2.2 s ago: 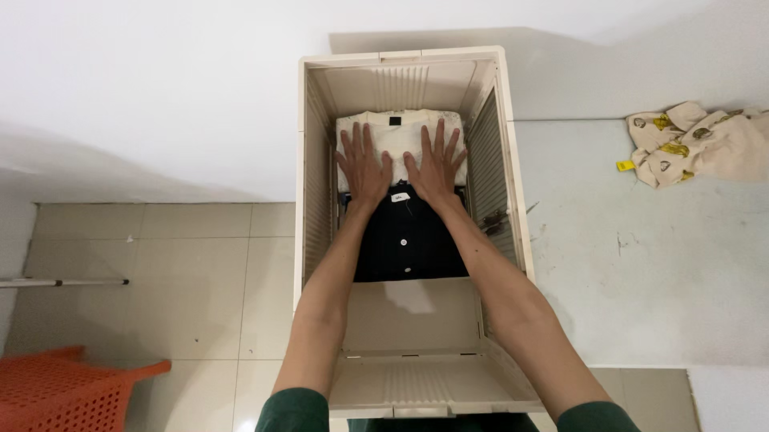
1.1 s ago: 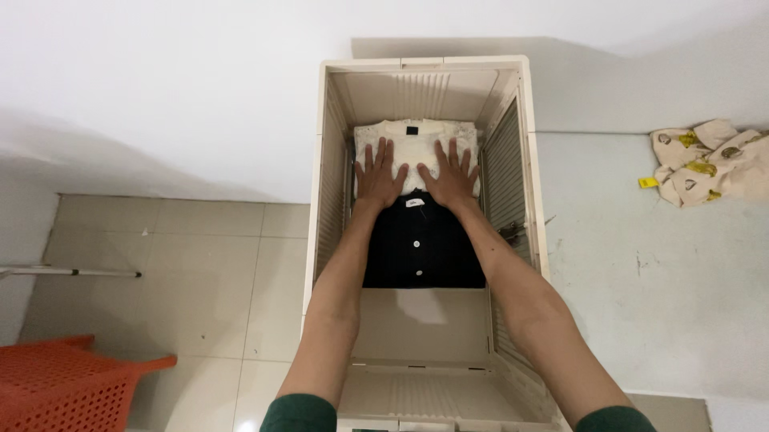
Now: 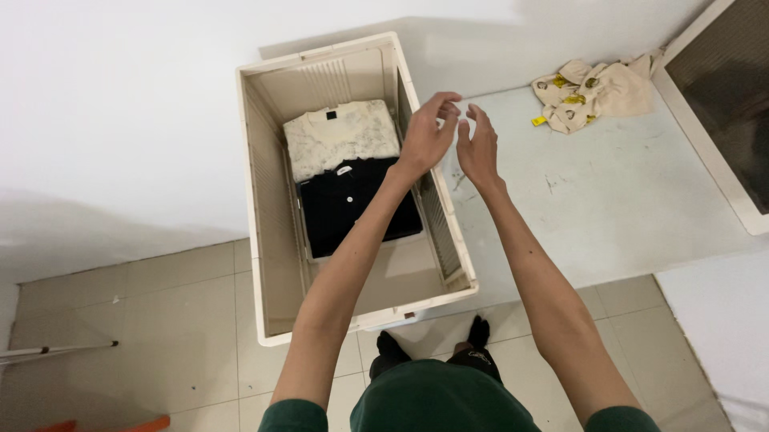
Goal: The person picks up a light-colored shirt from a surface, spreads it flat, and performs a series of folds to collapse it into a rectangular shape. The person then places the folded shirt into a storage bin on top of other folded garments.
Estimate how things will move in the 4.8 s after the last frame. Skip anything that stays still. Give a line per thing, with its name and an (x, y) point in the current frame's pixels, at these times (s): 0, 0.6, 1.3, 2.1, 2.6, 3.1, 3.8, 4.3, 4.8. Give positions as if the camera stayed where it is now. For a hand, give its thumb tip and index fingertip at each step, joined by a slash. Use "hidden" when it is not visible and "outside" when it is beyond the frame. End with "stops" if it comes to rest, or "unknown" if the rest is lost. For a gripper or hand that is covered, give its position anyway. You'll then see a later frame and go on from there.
cream banana-print T-shirt: (591, 95) (591, 95) (591, 95) (591, 95) (591, 95) (591, 95) (592, 123) (591, 164) (595, 192)
left hand: (452, 117)/(456, 99) (460, 185)/(451, 172) (519, 288)/(509, 260) (505, 237)/(494, 213) (508, 239)/(493, 214) (513, 217)/(495, 192) (514, 220)/(497, 194) (530, 230)/(532, 201) (540, 254)/(537, 233)
right hand: (463, 120)/(472, 106) (530, 227)/(532, 214) (551, 270)/(551, 246) (549, 222)/(552, 203) (553, 221)/(555, 199) (560, 178)/(558, 161) (553, 189)/(552, 176) (556, 233)/(558, 218) (589, 237)/(586, 238)

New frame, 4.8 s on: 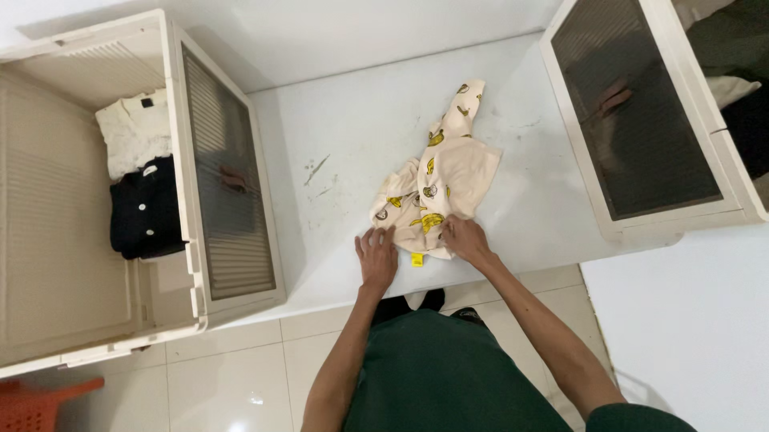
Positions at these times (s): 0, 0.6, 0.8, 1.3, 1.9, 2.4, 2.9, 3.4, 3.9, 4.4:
cream banana-print T-shirt: (439, 186) (432, 198) (442, 188) (450, 207) (396, 216) (435, 219) (414, 212) (417, 187) (406, 185) (394, 182)
left hand: (392, 249)/(390, 227) (389, 253)/(383, 244) (392, 248)/(385, 240) (413, 268)/(407, 251) (336, 207)/(334, 214) (380, 209)/(375, 199) (367, 169)/(358, 189) (405, 225)/(400, 223) (407, 237)/(385, 219) (385, 216)/(381, 209)
right hand: (446, 230)/(445, 230) (453, 223)/(454, 219) (488, 203)/(492, 201) (489, 246)/(487, 221) (436, 200)/(442, 204) (486, 190)/(484, 198) (459, 195)/(464, 209) (476, 186)/(473, 187) (439, 210)/(438, 202) (439, 180)/(424, 174)

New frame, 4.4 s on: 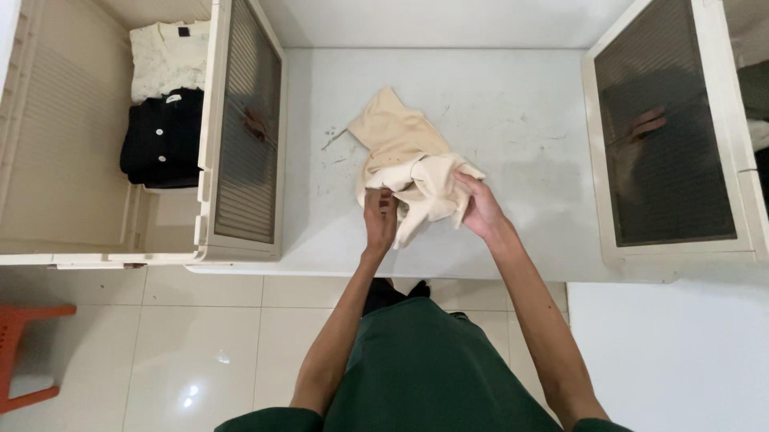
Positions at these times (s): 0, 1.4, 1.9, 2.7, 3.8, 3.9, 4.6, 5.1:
cream banana-print T-shirt: (411, 166) (437, 167) (456, 163) (440, 191) (423, 158) (422, 152) (417, 141) (419, 157)
left hand: (394, 198)/(392, 191) (376, 233)/(381, 217) (381, 188)/(379, 190) (370, 216)/(363, 188) (380, 179)/(371, 138) (381, 173)/(370, 133) (382, 207)/(378, 197) (353, 249)/(333, 237)
right hand: (457, 171)/(442, 163) (539, 169)/(511, 168) (537, 169)/(527, 170) (505, 218)/(513, 193) (462, 168)/(473, 136) (462, 161)/(472, 129) (462, 184)/(469, 166) (503, 223)/(516, 218)

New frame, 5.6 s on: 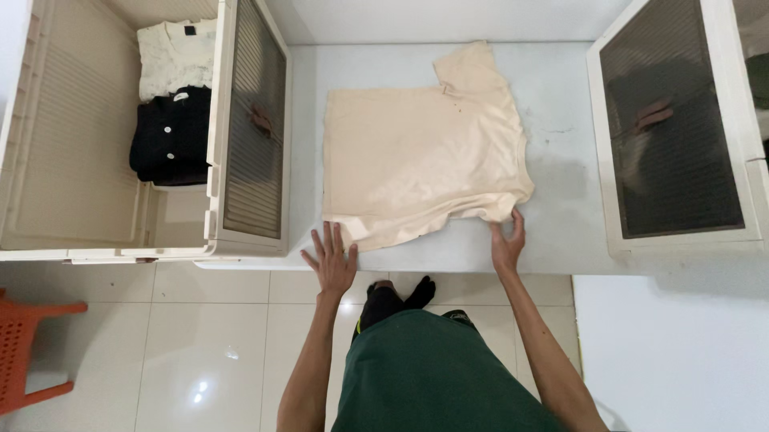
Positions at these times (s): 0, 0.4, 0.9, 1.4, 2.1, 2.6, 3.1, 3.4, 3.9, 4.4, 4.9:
cream banana-print T-shirt: (425, 154) (424, 156) (425, 169) (427, 172) (429, 169) (427, 174) (428, 183) (425, 173) (430, 170) (438, 170) (430, 173)
left hand: (354, 245)/(336, 224) (359, 248)/(336, 223) (357, 250)/(334, 226) (357, 268)/(330, 245) (375, 248)/(358, 217) (376, 236)/(358, 209) (380, 222)/(362, 196) (372, 212)/(357, 185) (380, 179)/(361, 154) (391, 183)/(375, 156) (374, 215)/(359, 188)
right hand: (491, 224)/(511, 210) (500, 205)/(509, 196) (522, 223)/(522, 219) (518, 262)/(529, 254) (507, 224)/(524, 211) (491, 217)/(501, 193) (487, 196)/(499, 176) (495, 174)/(515, 154) (479, 162)/(495, 135) (477, 175)/(489, 150) (500, 207)/(513, 183)

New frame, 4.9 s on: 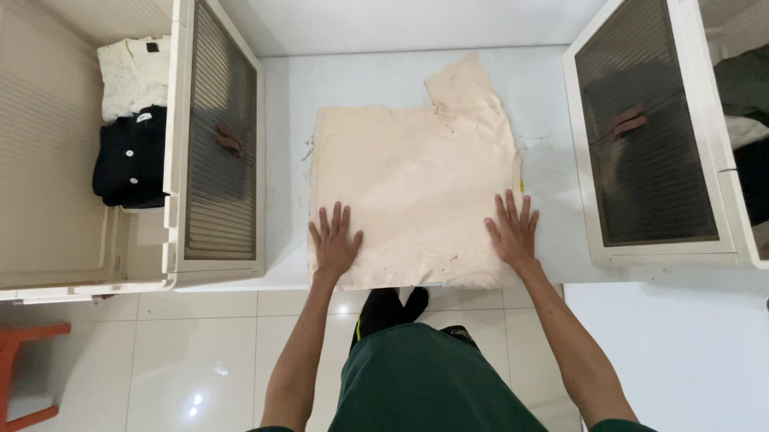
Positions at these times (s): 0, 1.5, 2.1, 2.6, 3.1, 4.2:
cream banana-print T-shirt: (416, 190) (417, 161) (415, 163) (418, 168) stops
left hand: (360, 233)/(345, 207) (375, 175)/(356, 143) (352, 233)/(334, 211) (344, 249)/(322, 229) (342, 249)/(322, 232) (326, 257)/(305, 247)
right hand: (488, 222)/(500, 197) (475, 170)/(478, 124) (487, 197)/(501, 175) (503, 230)/(522, 211) (498, 239)/(519, 220) (515, 242)/(524, 223)

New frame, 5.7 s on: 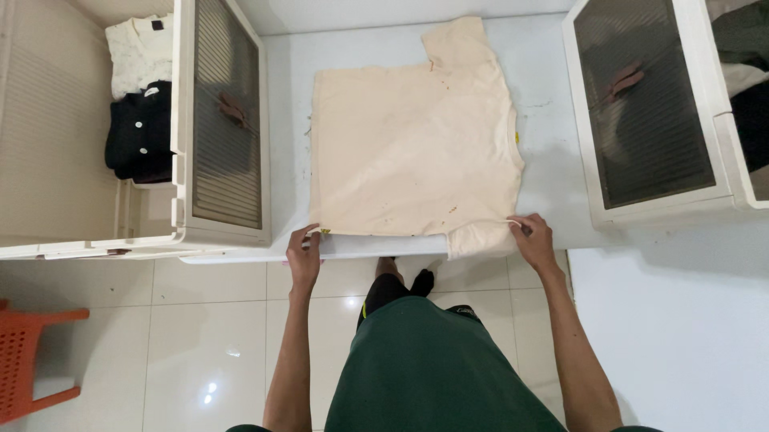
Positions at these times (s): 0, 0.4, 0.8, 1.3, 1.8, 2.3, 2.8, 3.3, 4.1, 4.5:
left hand: (317, 236)/(318, 227) (314, 207)/(313, 200) (318, 217)/(316, 214) (314, 219)/(309, 223) (319, 181)/(310, 176) (331, 201)/(331, 186) (333, 200)/(331, 184) (335, 201)/(331, 185) (333, 199)/(330, 184) (324, 192)/(322, 178)
right hand: (511, 225)/(509, 218) (520, 194)/(517, 184) (515, 196)/(514, 195) (518, 195)/(518, 194) (502, 169)/(512, 158) (504, 197)/(524, 188) (504, 197)/(515, 199) (505, 197)/(526, 182) (498, 152)/(504, 140) (500, 170)/(504, 153)

